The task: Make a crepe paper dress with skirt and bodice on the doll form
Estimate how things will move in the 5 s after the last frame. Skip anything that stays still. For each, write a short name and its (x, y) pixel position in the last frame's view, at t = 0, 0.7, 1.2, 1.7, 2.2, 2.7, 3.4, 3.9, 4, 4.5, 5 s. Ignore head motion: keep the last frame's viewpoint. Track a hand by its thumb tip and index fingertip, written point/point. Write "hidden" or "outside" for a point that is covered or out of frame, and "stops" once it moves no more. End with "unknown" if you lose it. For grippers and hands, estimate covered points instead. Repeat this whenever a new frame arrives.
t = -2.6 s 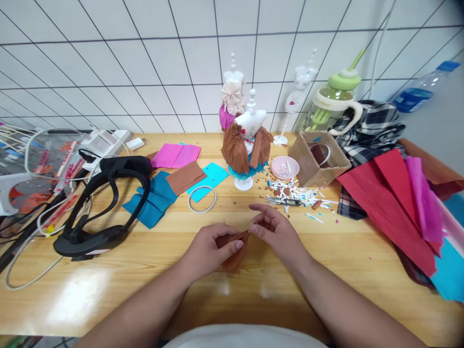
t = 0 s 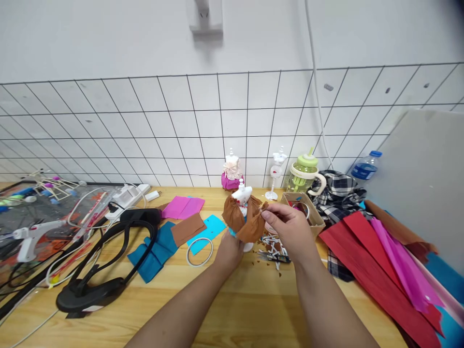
pleated brown crepe paper piece: (252, 227) (260, 216) (262, 216) (264, 216) (263, 216) (264, 217) (269, 223) (267, 220) hidden hidden hidden
doll form with brown and blue skirt: (241, 213) (259, 215) (260, 216) (262, 216) (261, 216) (262, 217) (267, 222) (269, 220) (262, 213) (256, 205) (246, 210)
left hand: (245, 237)/(249, 228) (251, 248)/(253, 253) (252, 249)/(254, 255) (252, 250)/(254, 254) (251, 249)/(253, 254) (251, 250)/(253, 254) (251, 254)/(258, 250) (255, 255)/(255, 263) (253, 251)/(253, 261) (254, 250)/(258, 253) (253, 248)/(251, 257)
right hand: (261, 213)/(260, 211) (273, 205)/(272, 204) (273, 205)/(274, 203) (276, 203)/(277, 203) (277, 203)/(278, 203) (277, 203)/(278, 202) (279, 207)/(276, 193) (275, 202)/(283, 188) (275, 202)/(285, 182) (236, 235)/(233, 211) (256, 222)/(254, 201)

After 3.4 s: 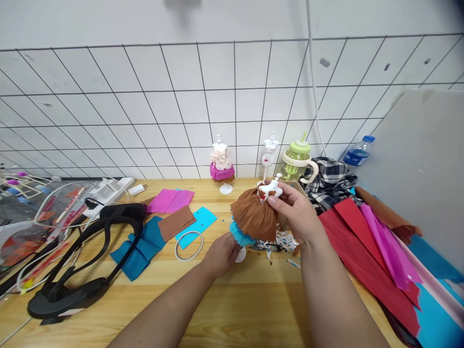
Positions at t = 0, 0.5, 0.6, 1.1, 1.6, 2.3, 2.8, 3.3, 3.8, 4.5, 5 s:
doll form with brown and blue skirt: (254, 214) (257, 211) (252, 204) (244, 196) (234, 202) (226, 196) (218, 206) (225, 205) (234, 194) stops
small black thread snips: (266, 246) (266, 246) (266, 246) (266, 246) (266, 246) (266, 246) (266, 246) (266, 246) (264, 251) (280, 240) (280, 242)
left hand: (240, 245)/(248, 241) (244, 247)/(245, 254) (243, 242)/(244, 252) (243, 241)/(248, 244) (242, 240)/(241, 248) (232, 230)/(234, 232) (225, 228)/(229, 220) (227, 225)/(230, 212) (238, 219)/(236, 213) (170, 234)/(182, 229) (174, 210)/(173, 202)
right hand: (267, 198)/(265, 182) (264, 192)/(273, 177) (263, 192)/(274, 170) (222, 229)/(219, 204) (243, 214)/(240, 192) (234, 224)/(226, 213) (254, 217)/(249, 215) (260, 252)/(254, 251) (270, 251)/(268, 250) (285, 245)/(278, 242) (279, 244)/(272, 235)

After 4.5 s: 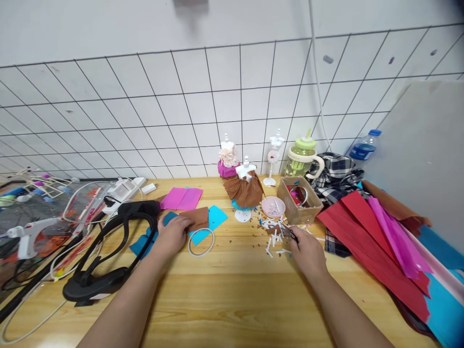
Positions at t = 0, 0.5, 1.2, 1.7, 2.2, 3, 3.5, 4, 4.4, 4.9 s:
small black thread snips: (288, 232) (288, 234) (290, 231) (291, 231) (290, 230) (292, 229) (291, 231) (292, 231) (306, 230) (319, 236)
folded magenta crepe paper sheet: (181, 198) (182, 195) (163, 179) (148, 191) (161, 227) (161, 227) (161, 227) (156, 209) (173, 205) (182, 216)
flat brown crepe paper sheet: (194, 218) (193, 215) (179, 198) (180, 204) (181, 203) (177, 202) (174, 202) stops
left hand: (183, 228)/(193, 224) (185, 206)/(183, 198) (159, 189)/(155, 185) (149, 191)/(145, 183) (168, 194)/(165, 192) unknown
right hand: (293, 237)/(286, 234) (287, 236)/(280, 228) (286, 231)/(282, 227) (286, 229)/(283, 228) (285, 230)/(282, 227) (285, 227)/(281, 226) (285, 227)/(282, 228) (285, 229)/(280, 228) (299, 226)/(296, 221) (303, 234)/(295, 234)

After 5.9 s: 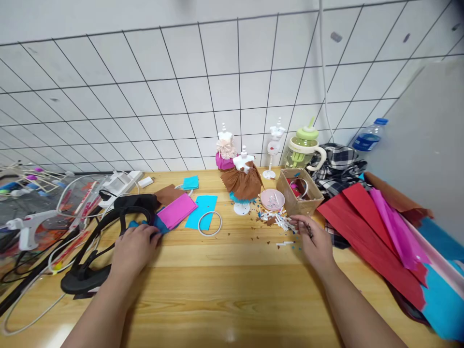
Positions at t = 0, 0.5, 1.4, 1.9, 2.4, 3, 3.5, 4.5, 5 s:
doll form with brown and blue skirt: (242, 181) (242, 181) (242, 181) (242, 181) (242, 173) (236, 173) (245, 177) (248, 180) (248, 189)
small black thread snips: (304, 227) (305, 227) (303, 228) (278, 237) (267, 218) (256, 205) (256, 204) (256, 206) (271, 230)
dark teal crepe paper sheet: (145, 227) (153, 220) (164, 210) (156, 223) stops
right hand: (299, 224)/(291, 219) (301, 224)/(292, 218) (299, 225)/(290, 219) (273, 241)/(269, 224) (261, 220)/(258, 216) (255, 200)/(251, 197) (255, 197)/(253, 196) (255, 199)/(259, 203) (270, 248)/(268, 243)

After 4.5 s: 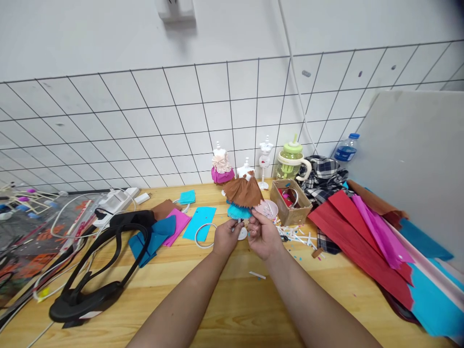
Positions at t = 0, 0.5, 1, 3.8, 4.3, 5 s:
small black thread snips: (252, 217) (267, 239) (274, 239) (266, 302) (275, 254) (253, 268)
folded magenta crepe paper sheet: (177, 225) (177, 225) (177, 225) hidden (213, 270) (238, 276)
right hand: (251, 210)/(254, 213) (267, 257)/(265, 252) (293, 275)/(289, 269) (258, 284)/(253, 293) (272, 245)/(270, 249) (237, 274)/(237, 266)

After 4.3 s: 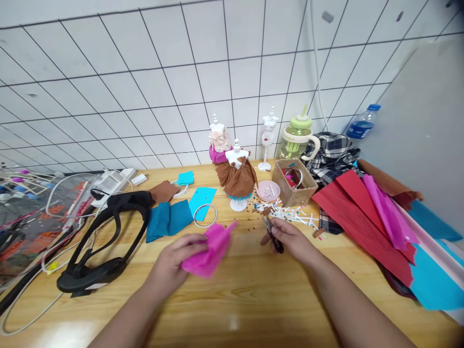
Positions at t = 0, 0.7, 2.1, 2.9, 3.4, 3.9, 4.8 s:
small black thread snips: (273, 235) (251, 248) (271, 234) (269, 231) (247, 248) (261, 240) (252, 248)
folded magenta crepe paper sheet: (210, 250) (234, 255) (249, 277) (227, 279) (223, 280) (219, 298) (222, 282)
left hand: (197, 254)/(208, 249) (228, 259)/(223, 239) (232, 313)/(243, 288) (225, 259)/(228, 250) unknown
right hand: (271, 226)/(269, 229) (234, 253)/(235, 246) (260, 246)/(258, 243) (255, 241)/(249, 226) (240, 252)/(235, 253) (248, 256)/(245, 238) (248, 265)/(249, 255)

